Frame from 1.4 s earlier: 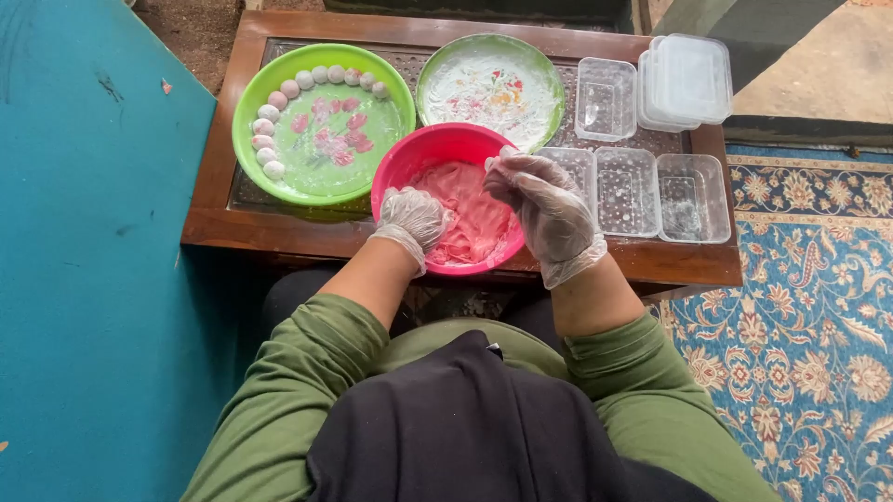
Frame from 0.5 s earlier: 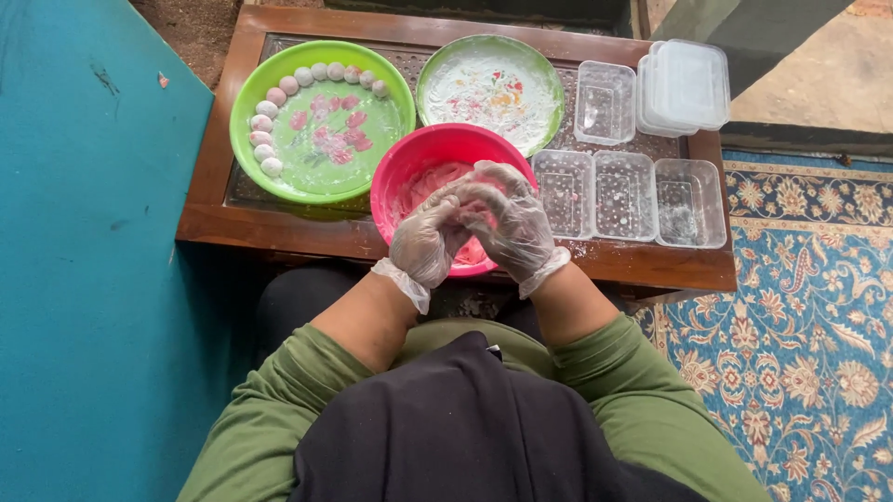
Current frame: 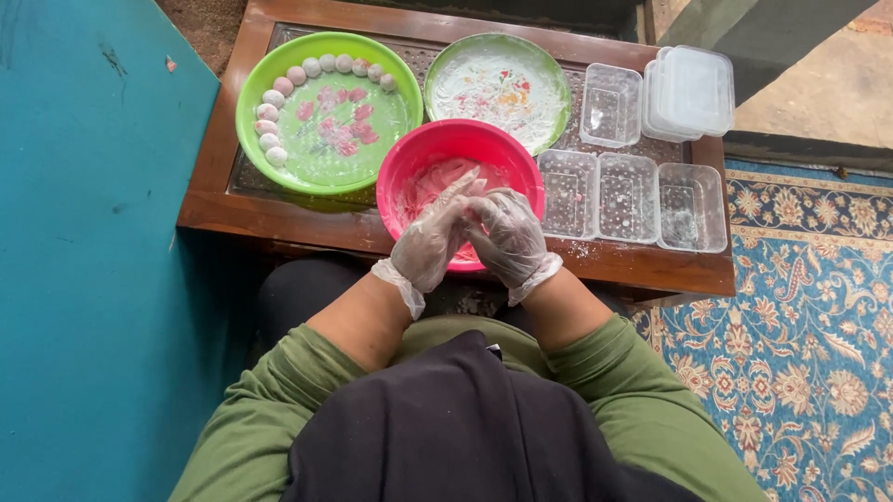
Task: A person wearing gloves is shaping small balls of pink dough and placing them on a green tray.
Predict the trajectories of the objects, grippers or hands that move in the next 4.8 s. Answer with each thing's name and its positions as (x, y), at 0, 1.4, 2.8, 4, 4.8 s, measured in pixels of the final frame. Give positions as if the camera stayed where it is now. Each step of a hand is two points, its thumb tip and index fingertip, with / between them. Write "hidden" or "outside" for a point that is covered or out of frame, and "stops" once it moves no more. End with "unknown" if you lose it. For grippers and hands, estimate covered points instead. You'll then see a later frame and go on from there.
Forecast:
small pink dough ball: (467, 212) (399, 206) (438, 225) (450, 225) (459, 218)
left hand: (461, 199)/(471, 175) (392, 189)/(399, 181) (451, 222)/(453, 217) (452, 226)/(442, 192) (433, 201)/(477, 221)
right hand: (462, 219)/(463, 207) (435, 210)/(439, 208) (448, 232)/(440, 222) (449, 244)/(446, 200) (466, 219)/(463, 209)

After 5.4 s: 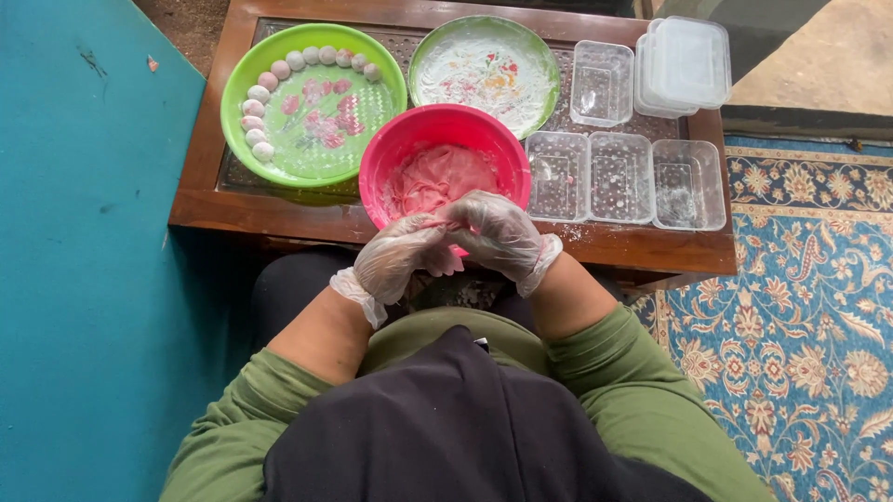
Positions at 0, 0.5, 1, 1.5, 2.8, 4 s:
left hand: (444, 227)/(452, 232) (411, 195)/(445, 213) (439, 226)/(439, 227) (437, 215)/(455, 231) (437, 224)/(441, 219) (450, 222)/(462, 227)
right hand: (441, 227)/(442, 226) (454, 209)/(446, 192) (454, 216)/(459, 220) (444, 232)/(426, 187) (440, 255)/(429, 208) (430, 255)/(428, 225)

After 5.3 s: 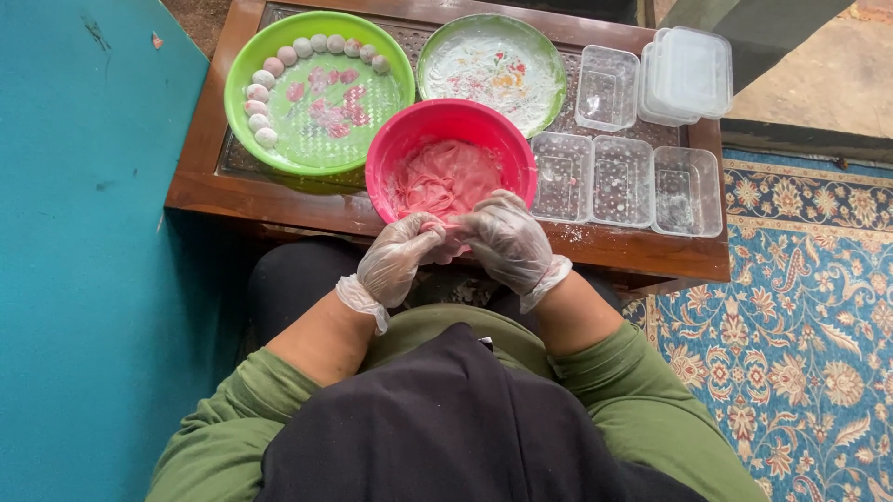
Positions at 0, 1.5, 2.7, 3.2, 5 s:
small pink dough ball: (451, 230) (434, 225) (460, 198) (482, 198) (475, 217)
left hand: (451, 230)/(452, 229) (401, 181)/(436, 182) (464, 213)/(474, 175) (439, 174)/(497, 126) (459, 204)/(473, 160)
right hand: (461, 236)/(455, 225) (439, 238)/(430, 205) (449, 185)/(437, 96) (477, 216)/(500, 188) (468, 196)/(470, 99)

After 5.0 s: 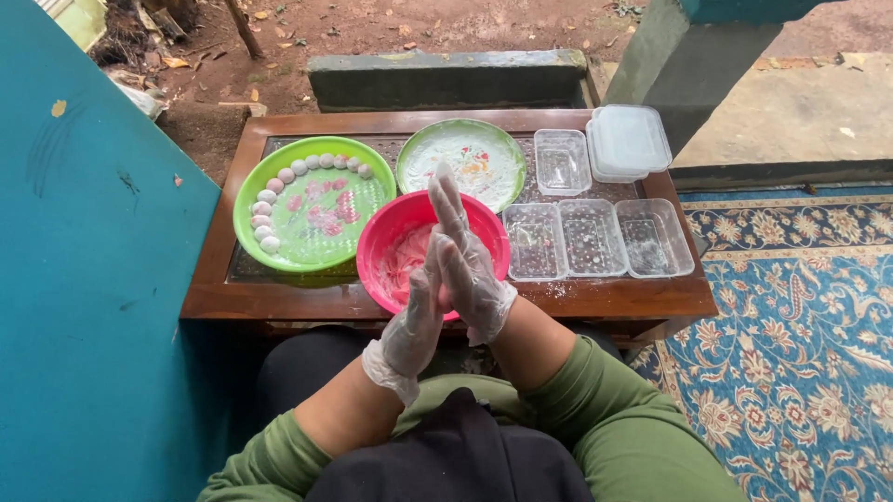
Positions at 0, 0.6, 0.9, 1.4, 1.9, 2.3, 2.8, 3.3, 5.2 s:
small pink dough ball: (442, 293) (427, 289) (382, 289) (398, 292) (420, 293) (515, 194) (482, 180) (450, 160) (489, 197)
left hand: (435, 283)/(438, 245) (385, 261)/(432, 221) (358, 258)/(400, 214) (389, 265)/(407, 220) (394, 259)/(374, 208) (282, 287)/(273, 293) (262, 269)/(241, 266) (268, 268)/(244, 261) (269, 268)/(243, 258)
right hand: (425, 277)/(414, 204) (418, 268)/(406, 235) (387, 326)/(381, 266) (395, 300)/(390, 244) (418, 267)/(406, 268) (523, 159)/(518, 164) (496, 154)/(494, 157) (465, 166)/(457, 157) (519, 166)/(495, 173)

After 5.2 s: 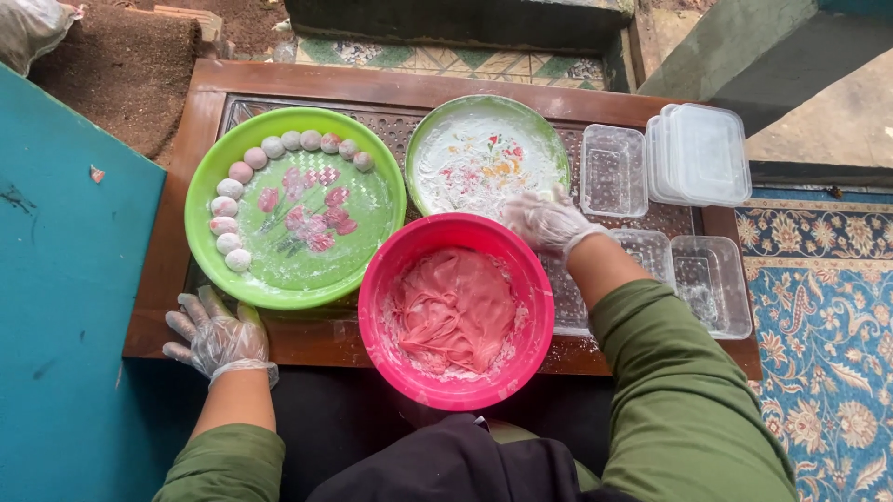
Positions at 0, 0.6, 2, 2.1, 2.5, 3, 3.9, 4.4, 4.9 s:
small pink dough ball: (519, 218) (534, 219) (315, 232) (280, 250) (257, 279) stops
left hand: (238, 304)/(202, 288) (237, 304)/(201, 289) (246, 307)/(206, 291) (246, 307)/(206, 291) (242, 310)/(203, 292) (241, 311)/(201, 291) (323, 331)/(302, 298) (401, 378)/(401, 371) (418, 370)/(398, 376)
right hand: (561, 181)/(529, 183) (525, 220)/(531, 204) (309, 246)/(314, 236) (282, 267)/(285, 253) (295, 259)/(300, 244) (303, 269)/(320, 258) (459, 326)/(455, 314) (417, 347)/(421, 336) (430, 350)/(432, 338)

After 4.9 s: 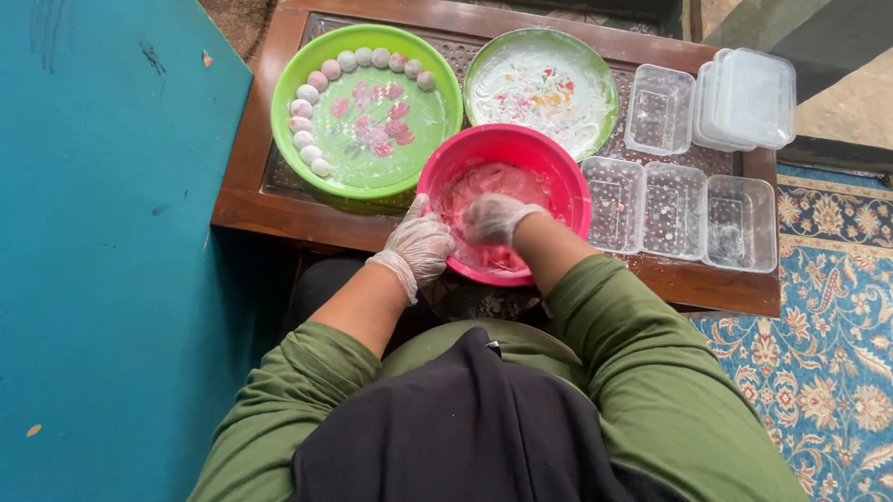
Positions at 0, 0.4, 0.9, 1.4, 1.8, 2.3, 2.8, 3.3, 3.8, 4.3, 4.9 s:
small piece of pink dough: hidden (498, 216) (492, 222) (486, 221) (497, 221) (573, 172) (515, 227) (497, 236) (503, 238) (499, 244) (525, 220)
left hand: (457, 249)/(437, 255) (456, 249)/(434, 257) (460, 270)/(440, 259) (483, 249)/(482, 203) (512, 235)/(515, 213) (478, 257)/(482, 210) (512, 213)/(520, 196) (485, 217)/(487, 205) (511, 243)/(508, 208) (510, 250)/(511, 230) (474, 232)/(479, 220)
right hand: (467, 239)/(468, 233) (500, 223)/(491, 220) (499, 238)/(491, 232) (494, 229)/(484, 218) (495, 232)/(489, 223) (574, 207)/(584, 152) (522, 228)/(519, 207) (493, 253)/(497, 219) (498, 250)/(494, 223) (498, 252)/(498, 237) (577, 209)/(576, 199)

